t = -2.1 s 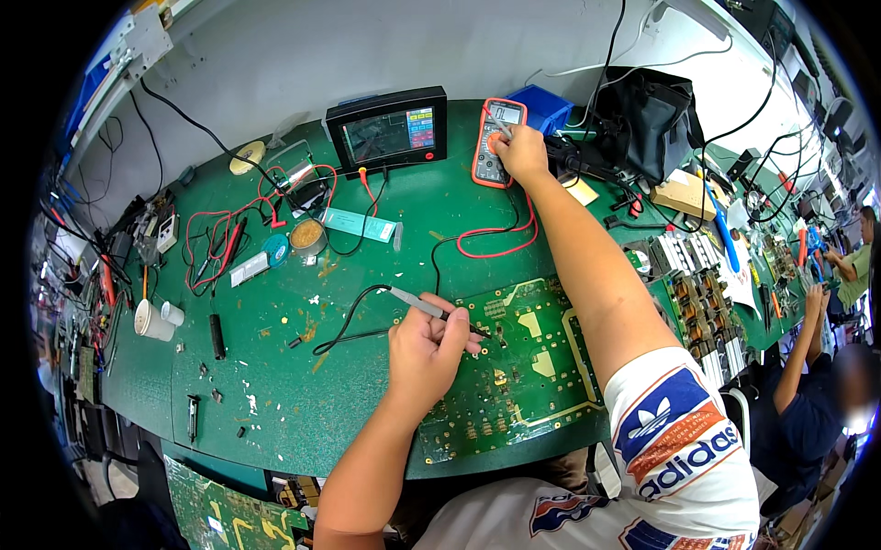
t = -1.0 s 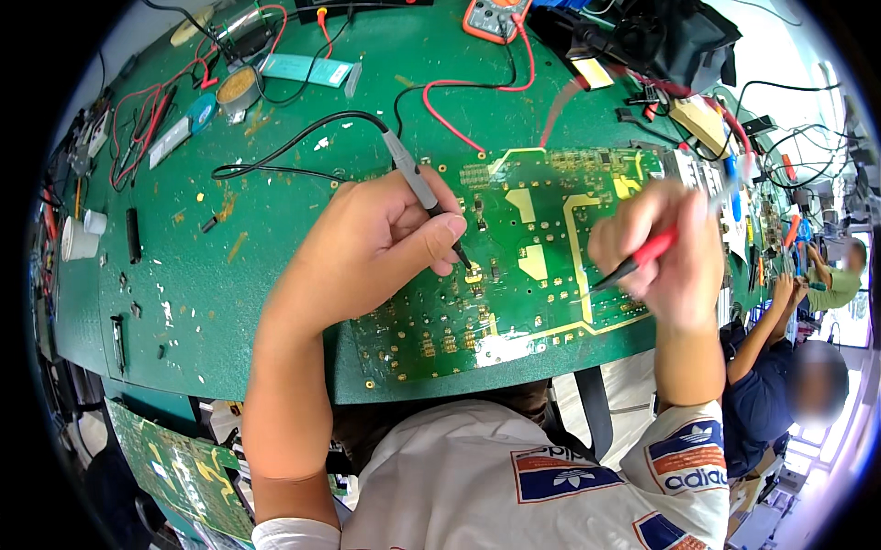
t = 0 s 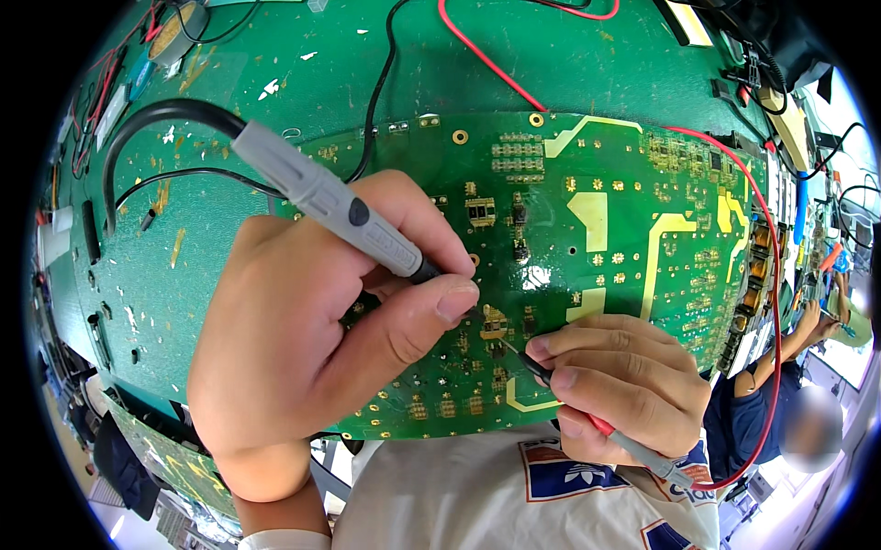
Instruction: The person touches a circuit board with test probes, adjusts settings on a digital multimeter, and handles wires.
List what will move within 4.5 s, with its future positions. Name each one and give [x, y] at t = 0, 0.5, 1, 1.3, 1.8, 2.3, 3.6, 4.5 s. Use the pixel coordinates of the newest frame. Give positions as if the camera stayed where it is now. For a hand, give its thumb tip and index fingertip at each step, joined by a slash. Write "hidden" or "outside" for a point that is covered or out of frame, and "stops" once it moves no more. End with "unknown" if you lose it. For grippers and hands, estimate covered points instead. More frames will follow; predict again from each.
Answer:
grey and black test probe: [361, 224] [365, 224] [364, 222] [397, 247] [407, 224] [402, 224] [425, 180] [411, 179]
red and grey test probe: [603, 428] [593, 430] [591, 429] [603, 459] [583, 446] [581, 437] outside outside
left hand: [487, 295]/[428, 265] [486, 306]/[441, 279] [486, 300]/[439, 278] [449, 291]/[431, 283] [460, 270]/[440, 265] [459, 271]/[435, 264] [473, 232]/[457, 238] [458, 224]/[442, 231]
right hand: [552, 400]/[560, 375] [548, 382]/[552, 377] [546, 378]/[551, 375] [550, 397]/[546, 381] [541, 402]/[529, 373] [533, 388]/[529, 375] outside unknown

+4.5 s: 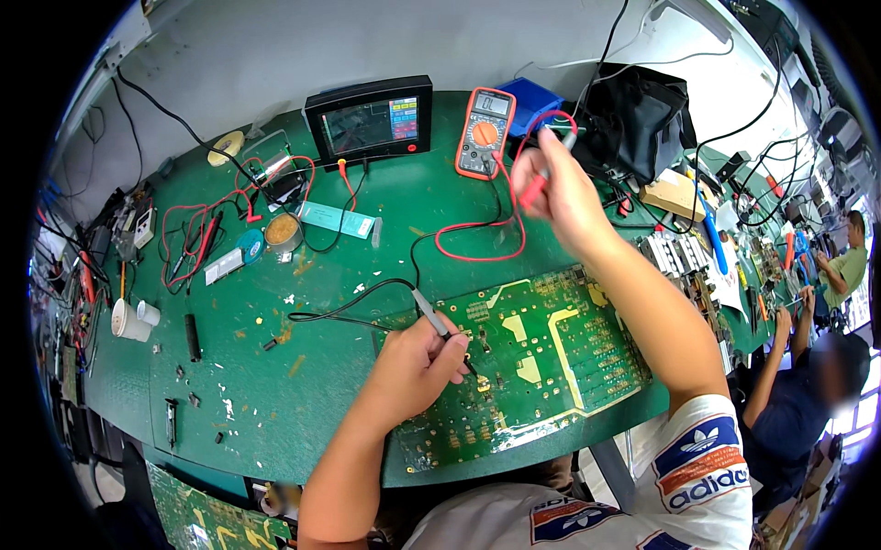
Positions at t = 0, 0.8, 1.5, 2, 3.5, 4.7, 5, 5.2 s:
red and grey test probe: [538, 183] [570, 408] [548, 417] stops
right hand: [545, 128]/[522, 189] [541, 408]/[543, 398] [524, 412]/[530, 403] [525, 412]/[531, 403] [522, 410]/[528, 400] [525, 412]/[532, 403] stops

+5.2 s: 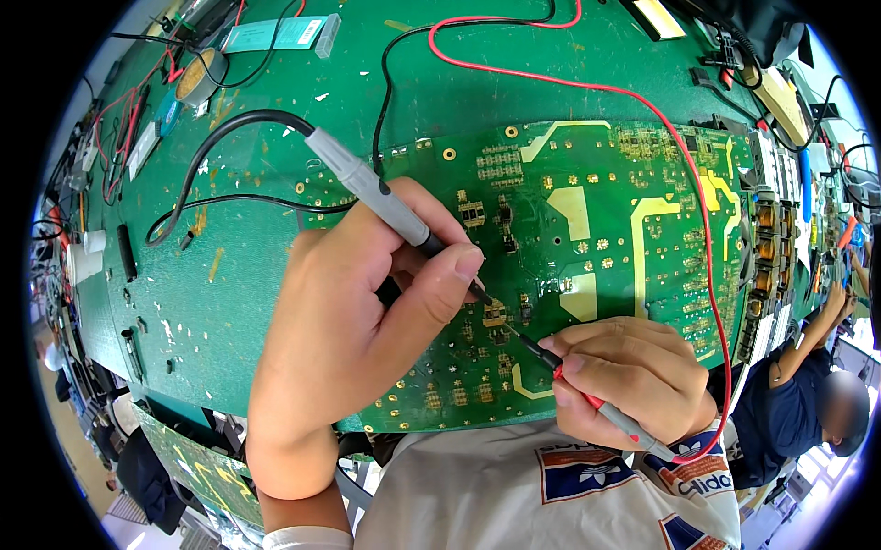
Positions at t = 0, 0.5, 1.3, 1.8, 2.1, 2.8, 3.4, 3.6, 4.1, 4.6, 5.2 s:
grey and black test probe: [398, 213] [400, 214] [407, 226] [415, 213] [414, 215] [391, 212] [383, 199] [364, 200] [367, 189] [392, 209] [402, 214]
red and grey test probe: [593, 400] [592, 402] [584, 414] [582, 406] [582, 399] [591, 400] [586, 432] [549, 498] [577, 504] [608, 377] [602, 373]
left hand: [466, 253]/[443, 252] [474, 255]/[447, 253] [461, 259]/[444, 261] [465, 249]/[446, 247] [458, 249]/[444, 252] [440, 235]/[430, 243] [436, 225]/[426, 234] [414, 211]/[409, 226] [422, 193]/[420, 212] [453, 246]/[441, 253] [453, 248]/[444, 248]
right hand: [565, 367]/[574, 363] [560, 367]/[570, 360] [547, 378]/[556, 372] [546, 362]/[557, 364] [543, 369]/[557, 364] [556, 368]/[566, 370] [567, 417]/[570, 425] [520, 492]/[524, 497] [553, 502]/[558, 520] [564, 365]/[574, 347] [560, 362]/[567, 347]

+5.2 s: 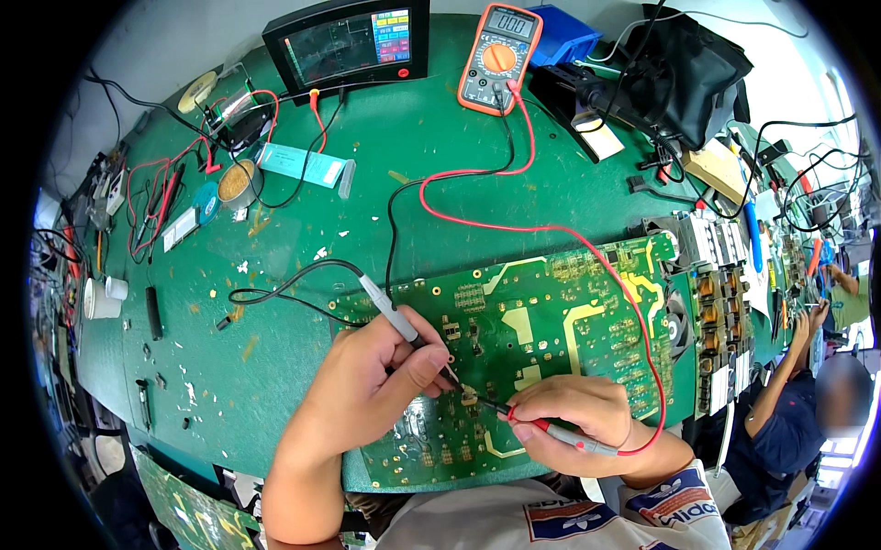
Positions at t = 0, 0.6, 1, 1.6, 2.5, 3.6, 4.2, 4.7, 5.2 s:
grey and black test probe: [406, 329] [398, 325] [397, 324] [399, 325] [388, 311] stops
left hand: [440, 351]/[434, 351] [431, 340]/[428, 341] [435, 343]/[432, 344] [436, 344]/[431, 342] [422, 319]/[419, 333] [412, 318]/[410, 323] stops

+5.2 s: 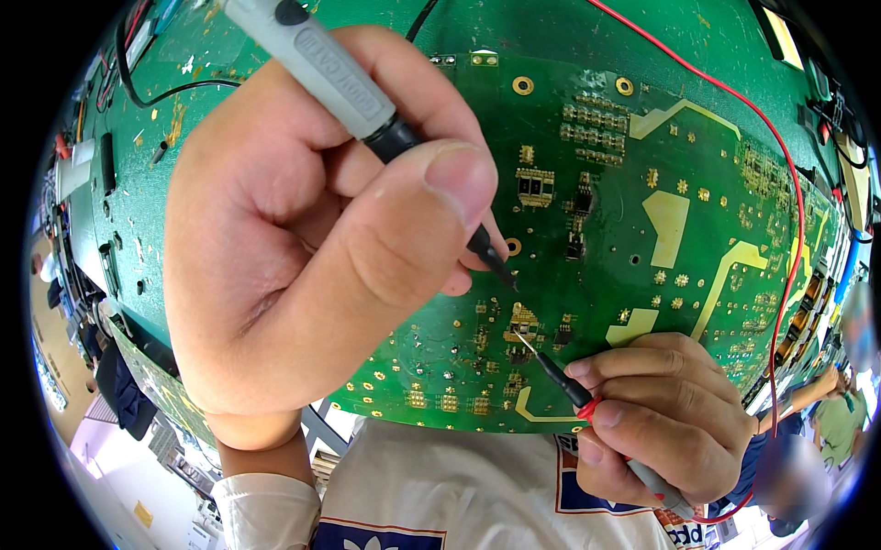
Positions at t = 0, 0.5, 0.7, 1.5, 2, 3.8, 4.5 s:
grey and black test probe: [369, 115] [239, 409] [223, 385] [274, 397] [278, 393] [273, 395] [266, 394]
red and grey test probe: [610, 434] [653, 424] [685, 415] [689, 417] [687, 414] stops
left hand: [448, 157]/[448, 150] [315, 440]/[287, 278] [217, 427]/[215, 333] [257, 435]/[269, 367] [262, 430]/[266, 363] stops
right hand: [585, 413]/[612, 413] [629, 402]/[655, 396] [648, 455]/[705, 416] [655, 417]/[683, 407] [647, 428]/[682, 398] [651, 405]/[673, 402] [652, 401]/[673, 399]

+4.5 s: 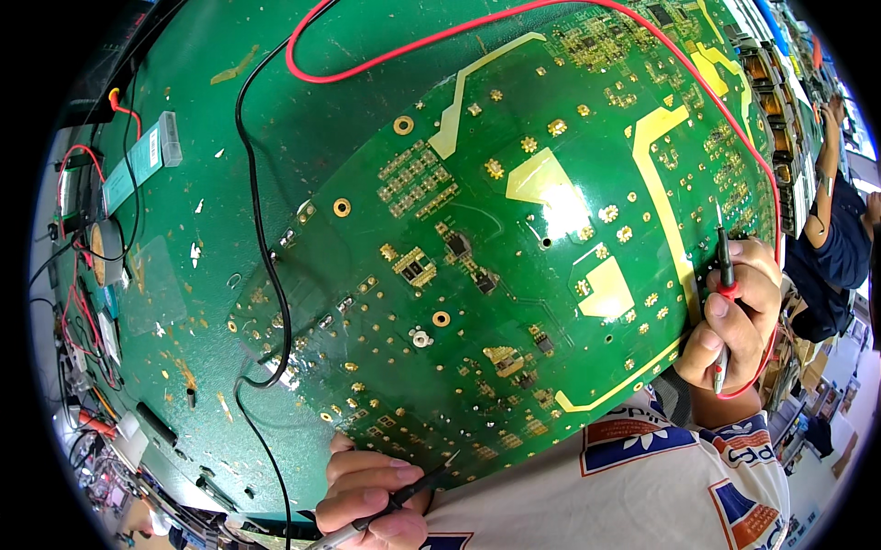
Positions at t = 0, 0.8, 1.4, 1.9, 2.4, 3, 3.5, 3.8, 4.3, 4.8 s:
grey and black test probe: [374, 514] [360, 494] [363, 446] [371, 454] [371, 460] [371, 455] [357, 437] [335, 472] [236, 365] [321, 346]
red and grey test probe: [725, 300] [761, 333] hidden hidden hidden hidden hidden [797, 77] [773, 384] [662, 406]
left hand: [387, 536]/[362, 492] [391, 488]/[372, 456] [391, 428]/[381, 417] [397, 435]/[390, 424] [406, 440]/[397, 430] [400, 437]/[392, 426] [382, 426]/[373, 407] [359, 460]/[349, 437] [300, 388]/[348, 343] [418, 381]/[413, 335]
right hand: [692, 309]/[704, 300] [748, 358]/[751, 311] unknown

